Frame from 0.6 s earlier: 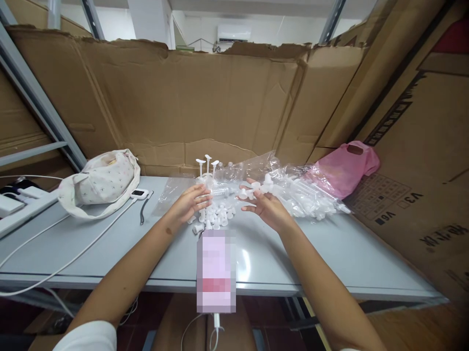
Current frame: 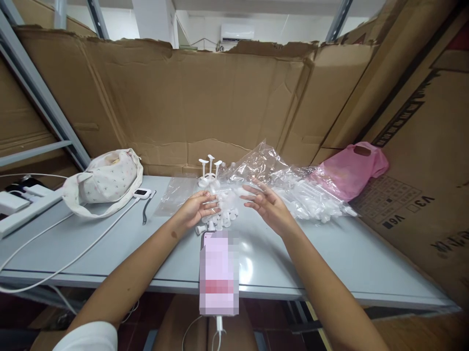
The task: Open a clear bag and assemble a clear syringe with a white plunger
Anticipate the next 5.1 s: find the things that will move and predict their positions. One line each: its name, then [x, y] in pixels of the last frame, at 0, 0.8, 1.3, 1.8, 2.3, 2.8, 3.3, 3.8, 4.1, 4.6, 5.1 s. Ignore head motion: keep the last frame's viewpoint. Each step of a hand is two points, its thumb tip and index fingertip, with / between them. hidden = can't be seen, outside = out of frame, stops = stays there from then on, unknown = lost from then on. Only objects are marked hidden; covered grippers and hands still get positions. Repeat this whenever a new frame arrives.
clear plastic bag: [251, 173] [251, 176] [257, 173] [237, 192] [216, 245] [220, 252] [220, 255] [212, 285] [213, 285] [220, 281] [223, 264]
left hand: [212, 196]/[209, 196] [212, 205]/[215, 201] [214, 208]/[215, 207] [202, 180]/[207, 185] [213, 189]/[210, 194] [213, 192]/[211, 196] [212, 193]/[211, 196] [226, 212]/[225, 214] [226, 212]/[225, 217] [223, 207]/[220, 215] [211, 194]/[205, 203]
right hand: [257, 195]/[253, 180] [257, 190]/[254, 181] [268, 186]/[266, 179] [255, 199]/[247, 194] [240, 207]/[233, 208] [245, 199]/[244, 203] [249, 196]/[249, 201] [231, 210]/[231, 213] [226, 213]/[230, 219] [232, 208]/[232, 215] [243, 200]/[242, 206]

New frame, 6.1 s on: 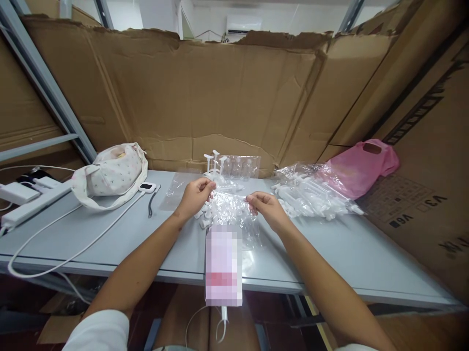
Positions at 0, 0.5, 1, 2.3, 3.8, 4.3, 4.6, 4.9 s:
clear plastic bag: [234, 197] [239, 178] [255, 161] [239, 163] [242, 161] [243, 156] stops
left hand: [215, 183]/[212, 191] [221, 190]/[219, 194] [216, 196]/[221, 186] [225, 195]/[227, 182] [230, 199]/[214, 176] [229, 195]/[214, 172] [224, 191]/[212, 170] [221, 188]/[215, 168]
right hand: [247, 197]/[249, 205] [254, 191]/[247, 193] [259, 189]/[256, 190] [244, 200]/[244, 200] [238, 199]/[239, 202] [241, 196]/[240, 200] [246, 193]/[239, 195] [247, 194]/[239, 196]

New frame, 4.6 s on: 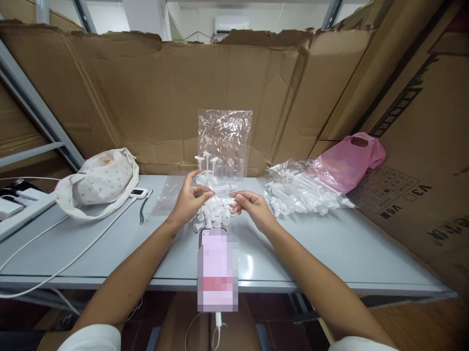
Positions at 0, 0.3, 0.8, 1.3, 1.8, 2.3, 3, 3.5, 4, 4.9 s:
clear plastic bag: [224, 156] [225, 159] [230, 152] [176, 166] [171, 190] [179, 189] [170, 193] stops
clear syringe with white plunger: [220, 187] [220, 187] [220, 187] [220, 187] [220, 187] [220, 187] [223, 184] [231, 194] [242, 194] [245, 196]
left hand: [214, 193]/[201, 172] [210, 190]/[205, 170] [206, 193]/[208, 171] [160, 193]/[159, 178] [153, 208]/[149, 190] [179, 196]/[182, 186] [207, 184]/[216, 181] [230, 215]/[243, 219] [228, 212]/[223, 204] [220, 205]/[224, 214]
right hand: [236, 194]/[230, 197] [237, 195]/[230, 197] [240, 195]/[233, 196] [245, 194]/[240, 193] [250, 190]/[244, 192] [247, 191]/[241, 194] [246, 195]/[242, 189] [236, 212]/[232, 196] [237, 205]/[234, 204] [244, 201]/[237, 197]

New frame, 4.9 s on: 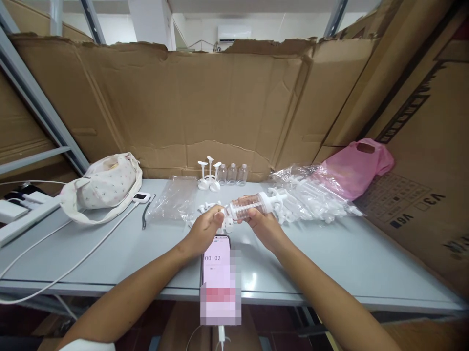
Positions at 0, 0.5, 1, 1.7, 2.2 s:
small white cap: [222, 214] [221, 215] [220, 214] [215, 209] [209, 211]
left hand: [224, 212]/[227, 221] [220, 209]/[221, 226] [222, 207]/[222, 220] [214, 201]/[216, 222] [211, 215]/[212, 209]

